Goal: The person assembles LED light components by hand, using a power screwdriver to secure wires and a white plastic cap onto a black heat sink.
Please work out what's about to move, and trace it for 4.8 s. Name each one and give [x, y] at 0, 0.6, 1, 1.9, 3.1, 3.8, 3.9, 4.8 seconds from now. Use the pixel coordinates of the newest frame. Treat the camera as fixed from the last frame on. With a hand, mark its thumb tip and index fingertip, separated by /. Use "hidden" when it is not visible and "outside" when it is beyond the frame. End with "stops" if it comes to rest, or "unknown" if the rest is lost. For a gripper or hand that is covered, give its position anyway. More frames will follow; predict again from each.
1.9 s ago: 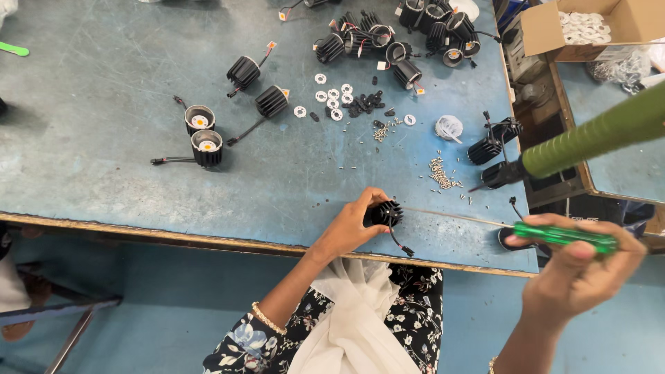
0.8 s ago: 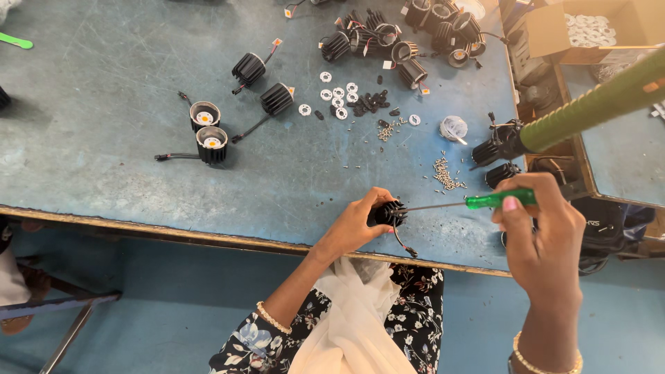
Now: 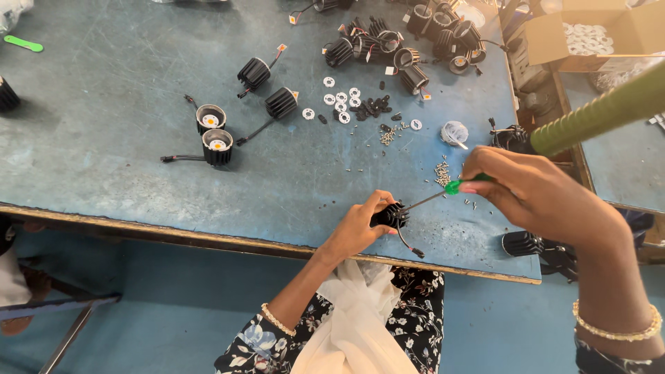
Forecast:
green-handled manual screwdriver: [447, 190] [443, 184] [436, 188] [422, 200] [436, 193] [444, 177] [441, 190] [433, 189]
left hand: [398, 232]/[390, 203] [398, 231]/[392, 205] [396, 226]/[390, 201] [408, 234]/[403, 205] stops
right hand: [459, 188]/[471, 174] [476, 145]/[463, 165] [499, 125]/[490, 169] [466, 151]/[471, 177] [502, 138]/[482, 177] [502, 118]/[478, 153] [516, 135]/[486, 170] [503, 157]/[489, 185]

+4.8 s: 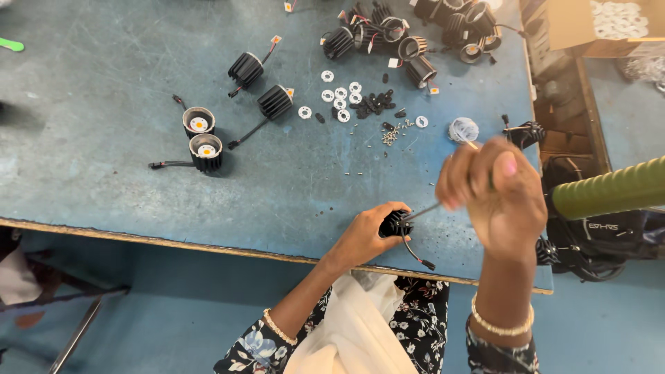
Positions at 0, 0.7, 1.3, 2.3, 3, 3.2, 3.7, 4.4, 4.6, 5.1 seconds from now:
green-handled manual screwdriver: [434, 206] [440, 195] [523, 248] [420, 206] stops
olive green power screwdriver: [609, 191] [609, 191] [609, 191] [609, 191] [576, 179] [559, 176] [541, 175] [522, 178] [520, 181] [525, 178]
left hand: [409, 241]/[406, 212] [407, 240]/[405, 210] [409, 244]/[407, 204] [400, 229]/[405, 220] [405, 245]/[407, 215] stops
right hand: [516, 179]/[498, 204] [529, 187]/[505, 223] [629, 298]/[578, 293] outside [607, 235]/[555, 173] [587, 219]/[533, 172] [563, 225]/[511, 175] [463, 193]/[480, 183] [458, 200]/[473, 188] [475, 202]/[484, 187]

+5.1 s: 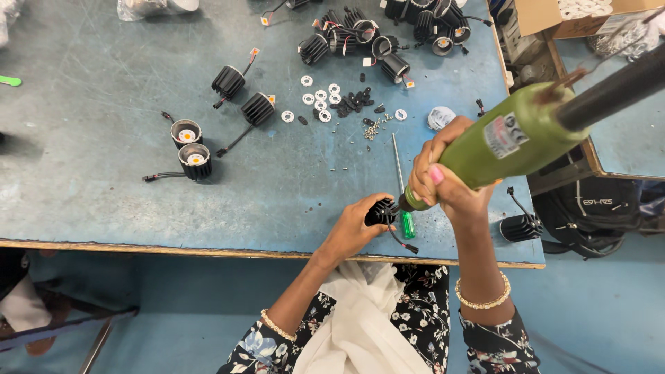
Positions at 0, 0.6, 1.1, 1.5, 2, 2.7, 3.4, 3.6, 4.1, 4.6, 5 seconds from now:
black finned heat sink with wire: [381, 213] [380, 212] [383, 212] [377, 206] [392, 236] [411, 295] [408, 289] [405, 279] [374, 222] [389, 218] [389, 218]
olive green power screwdriver: [488, 148] [503, 146] [502, 142] [616, 95] [636, 124] [599, 155] [592, 163] [592, 164] [605, 157] [599, 129] [530, 111]
left hand: [392, 230]/[391, 198] [393, 231]/[391, 198] [395, 231]/[393, 199] [389, 226]/[389, 195] [397, 254]/[400, 214] [424, 322]/[430, 274] [419, 310]/[428, 267] [414, 302]/[420, 260] [390, 240]/[385, 208] [383, 218]/[392, 200] [388, 210]/[392, 202]
right hand: [432, 168]/[442, 156] [450, 165]/[455, 151] [453, 164]/[460, 148] [562, 122]/[558, 106] [596, 142]/[591, 134] [567, 167]/[563, 162] [557, 179]/[553, 167] [556, 182]/[554, 169] [592, 186]/[569, 152] [624, 175]/[545, 131] [551, 146]/[495, 102]

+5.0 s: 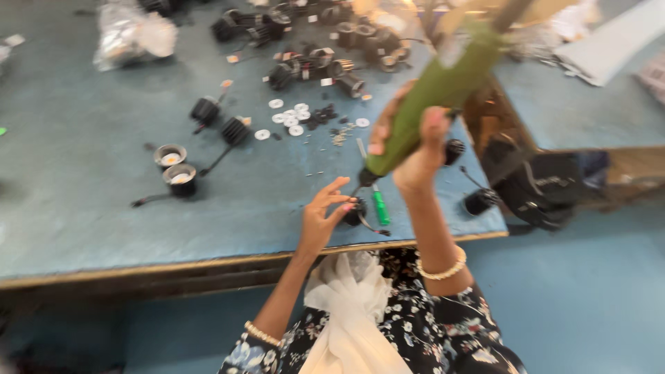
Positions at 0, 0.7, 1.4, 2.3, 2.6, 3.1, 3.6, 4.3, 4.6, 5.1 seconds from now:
olive green power screwdriver: [434, 100] [441, 97] [432, 115] [412, 135] [418, 142] [413, 142] [410, 141] [406, 138] [408, 133] [413, 135]
left hand: [350, 206]/[353, 199] [322, 187]/[321, 186] [360, 231]/[350, 193] [358, 230]/[353, 200] stops
right hand: [441, 117]/[404, 94] [447, 111]/[409, 96] [443, 134]/[406, 113] [453, 142]/[404, 138] [462, 155]/[412, 143] [448, 161]/[409, 136] [447, 156]/[404, 139] [426, 156]/[394, 137] [422, 158]/[394, 138] [411, 160]/[393, 139]

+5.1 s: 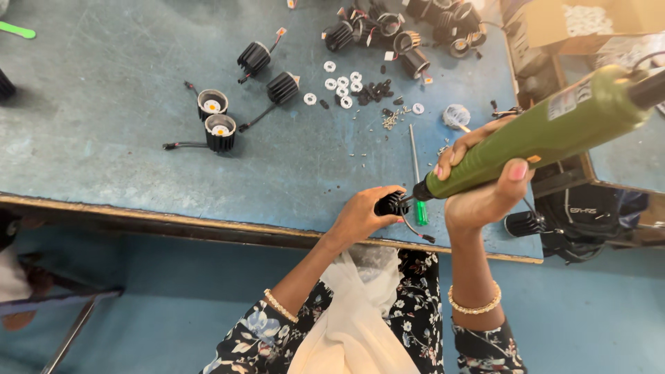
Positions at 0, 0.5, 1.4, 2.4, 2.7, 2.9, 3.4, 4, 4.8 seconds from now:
olive green power screwdriver: [528, 139] [526, 140] [514, 141] [548, 124] [576, 141] [585, 151] [587, 162] [623, 183] [642, 192]
left hand: [402, 222]/[402, 191] [402, 223]/[402, 192] [403, 222]/[402, 189] [403, 222]/[401, 189] [401, 225]/[406, 191] [400, 225]/[406, 192] [394, 224]/[412, 194] [403, 178]/[411, 162] [436, 175]/[436, 168]
right hand: [526, 169]/[491, 137] [456, 135]/[489, 136] [459, 134]/[523, 127] [492, 114]/[532, 111] [601, 140]/[562, 144] [652, 168]/[574, 153] [661, 192]/[560, 174] [653, 198]/[567, 193] [644, 208]/[575, 198]

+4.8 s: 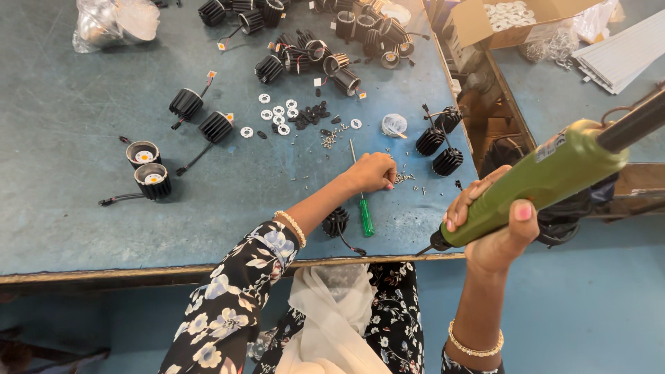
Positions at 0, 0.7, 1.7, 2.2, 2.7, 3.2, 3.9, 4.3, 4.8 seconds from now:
olive green power screwdriver: [528, 187] [538, 187] [476, 139] [407, 138] [392, 138] [381, 136] [385, 138] [385, 137] [391, 144]
left hand: [390, 188]/[389, 181] [392, 170]/[393, 164] [346, 229]/[336, 220] [331, 222]/[342, 217] [318, 235]/[343, 220] [321, 237]/[343, 219] [343, 239]/[341, 206] stops
right hand: [525, 203]/[481, 199] [551, 214]/[488, 206] [501, 187]/[418, 166] [404, 169]/[374, 154] [384, 158]/[361, 160] [368, 158]/[350, 158] [373, 160]/[354, 166] [373, 156]/[353, 164] [375, 177]/[357, 163]

